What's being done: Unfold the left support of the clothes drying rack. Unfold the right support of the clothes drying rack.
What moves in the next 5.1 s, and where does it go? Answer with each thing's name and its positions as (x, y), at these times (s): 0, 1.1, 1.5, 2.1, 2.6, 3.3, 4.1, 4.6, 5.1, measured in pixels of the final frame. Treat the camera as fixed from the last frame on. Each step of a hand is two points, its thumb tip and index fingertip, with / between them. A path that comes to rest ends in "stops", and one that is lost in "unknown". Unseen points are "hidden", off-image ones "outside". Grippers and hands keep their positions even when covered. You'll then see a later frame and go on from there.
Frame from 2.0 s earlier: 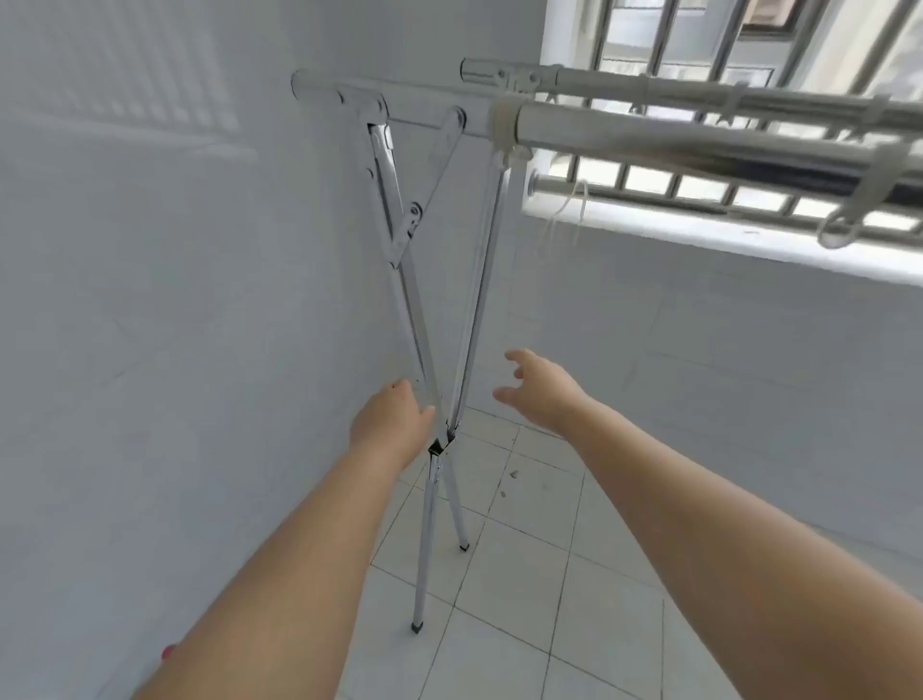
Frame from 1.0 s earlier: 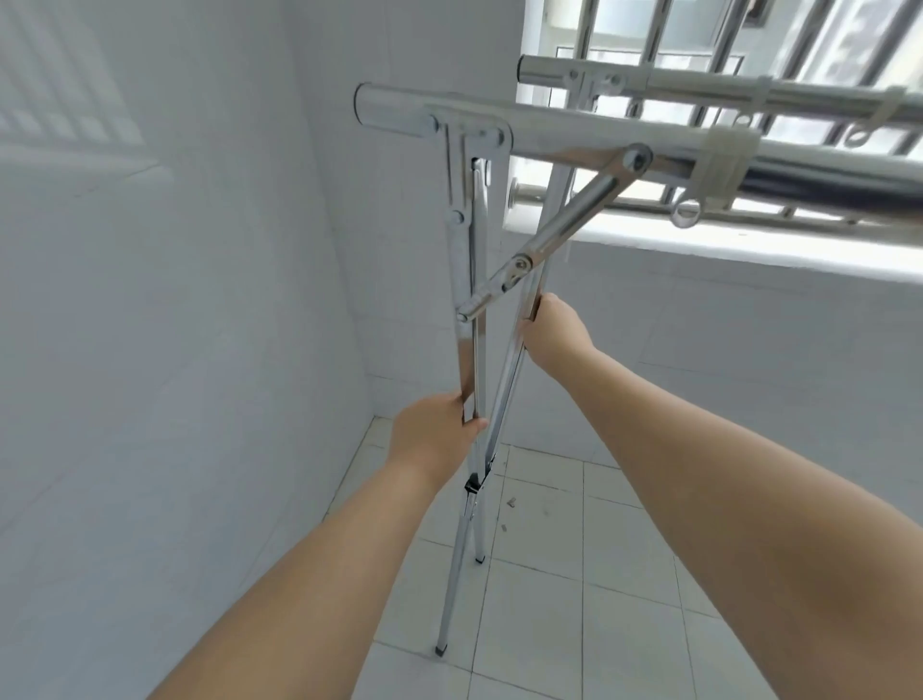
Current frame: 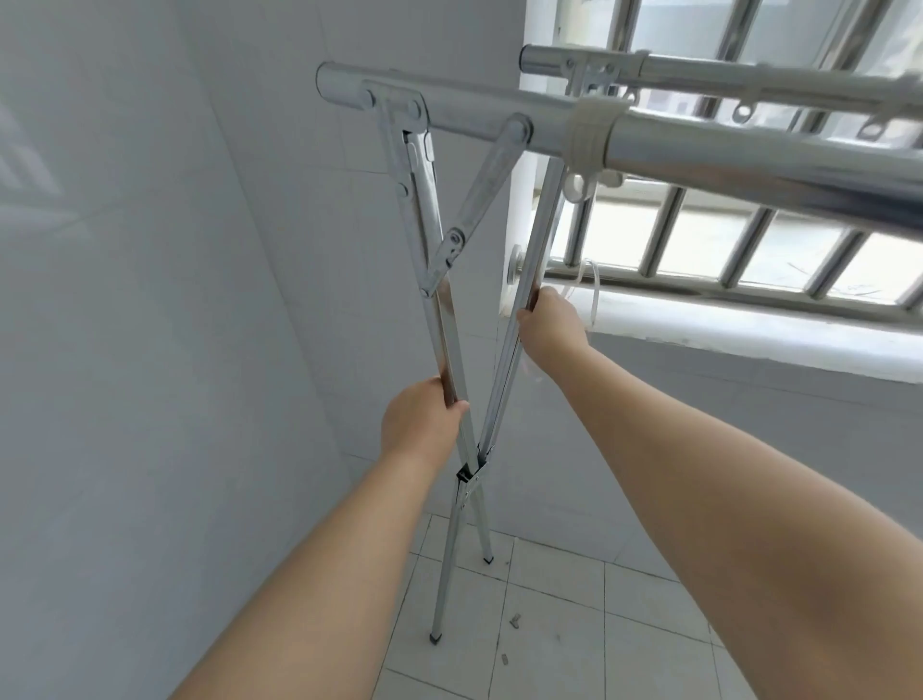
silver metal folding clothes drying rack: (678, 153) (705, 154) (705, 154) (705, 154) (705, 154) (705, 154) hidden hidden hidden
left hand: (459, 398)/(452, 407) (463, 394)/(458, 400) (681, 479)/(681, 476) outside unknown
right hand: (529, 310)/(532, 310) (551, 336)/(565, 303) (821, 535)/(853, 495) unknown

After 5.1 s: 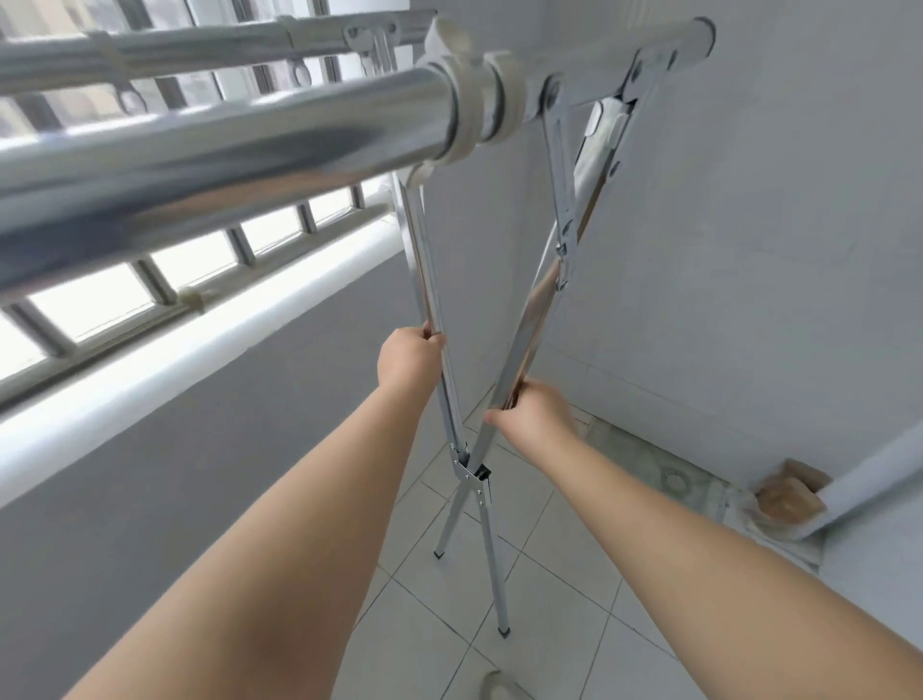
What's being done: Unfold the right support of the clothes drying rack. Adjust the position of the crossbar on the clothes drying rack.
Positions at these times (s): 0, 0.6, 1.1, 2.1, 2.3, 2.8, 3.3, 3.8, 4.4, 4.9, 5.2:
silver metal folding clothes drying rack: (317, 137) (411, 72) (360, 98) hidden hidden hidden hidden hidden hidden hidden hidden
left hand: (434, 339)/(437, 358) (423, 276)/(430, 290) (436, 317)/(416, 310) (313, 528)/(310, 529) (286, 664)/(278, 635) unknown
right hand: (488, 415)/(493, 405) (470, 334)/(475, 326) (478, 341)/(483, 334) (425, 493)/(426, 450) (394, 592)/(391, 543) outside unknown

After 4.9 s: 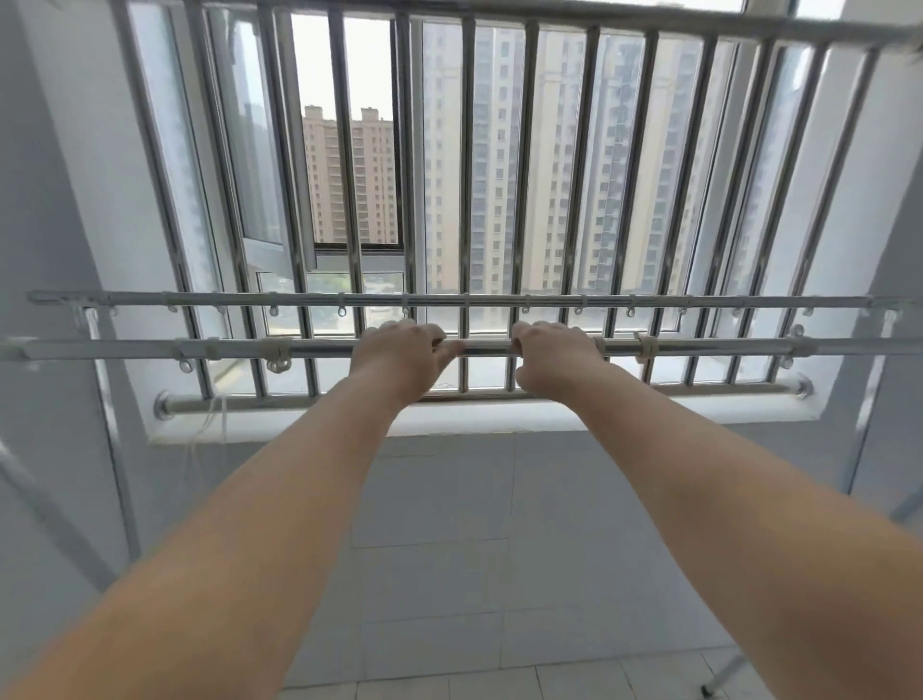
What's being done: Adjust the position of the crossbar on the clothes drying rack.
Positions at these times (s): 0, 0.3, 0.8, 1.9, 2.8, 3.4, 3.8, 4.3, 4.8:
silver metal folding clothes drying rack: (483, 346) (470, 354) (476, 370) (505, 410) (502, 447) (512, 465) (511, 455) (527, 464) (517, 446)
left hand: (461, 338)/(438, 350) (451, 348)/(417, 360) (459, 365)/(426, 371) (437, 375)/(417, 419) (433, 403)/(414, 443) (449, 422)/(431, 460) (484, 432)/(433, 461) (495, 463)/(420, 474) (483, 440)/(416, 451)
right hand: (530, 363)/(520, 349) (513, 353)/(524, 354) (527, 367)/(529, 374) (560, 411)/(569, 418) (570, 444)/(567, 452) (573, 460)/(579, 467) (566, 456)/(573, 456) (574, 449)/(574, 454) (560, 430)/(561, 443)

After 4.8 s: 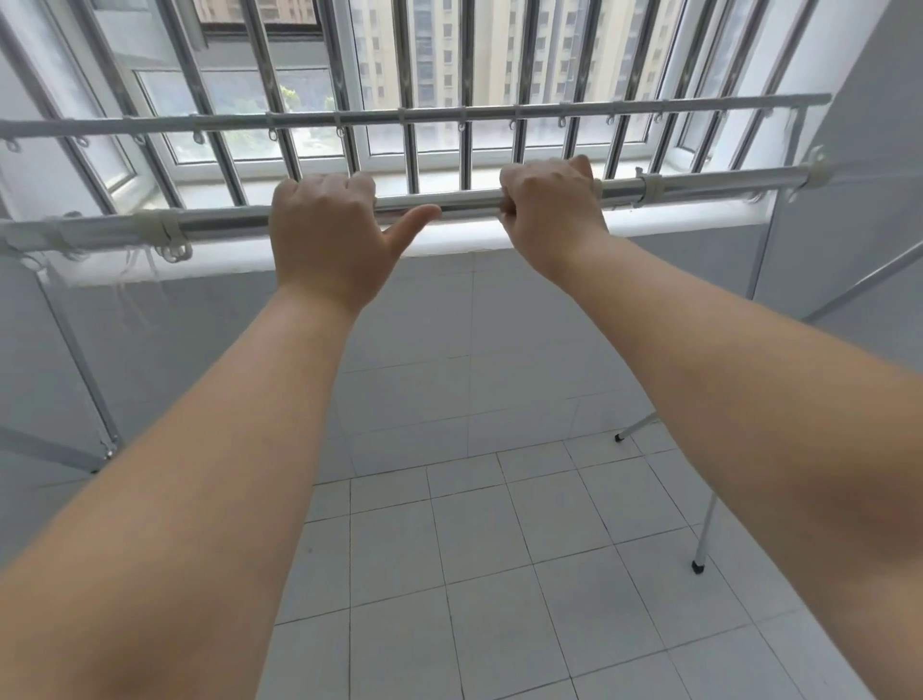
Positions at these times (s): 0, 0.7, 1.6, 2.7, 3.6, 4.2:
silver metal folding clothes drying rack: (469, 203) (462, 212) (439, 211) (439, 198) (536, 192) (552, 191)
left hand: (430, 199)/(358, 224) (425, 211)/(363, 227) (404, 212)/(347, 217) (400, 199)/(358, 203) (416, 203)/(409, 193) (437, 190)/(426, 183)
right hand: (516, 197)/(518, 209) (514, 204)/(510, 211) (505, 208)/(500, 201) (491, 202)/(483, 208) (638, 207)/(649, 141) (684, 221)/(674, 154)

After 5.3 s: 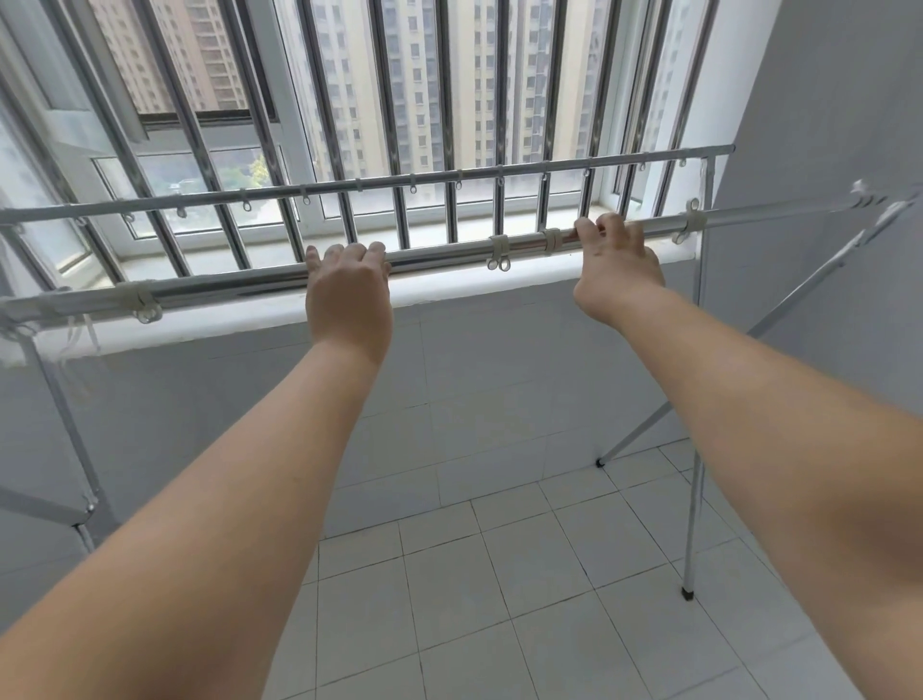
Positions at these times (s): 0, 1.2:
silver metal folding clothes drying rack: (476, 253) (339, 268)
left hand: (374, 263)/(371, 251) (300, 302)/(273, 242)
right hand: (603, 280)/(584, 226) (443, 259)/(432, 208)

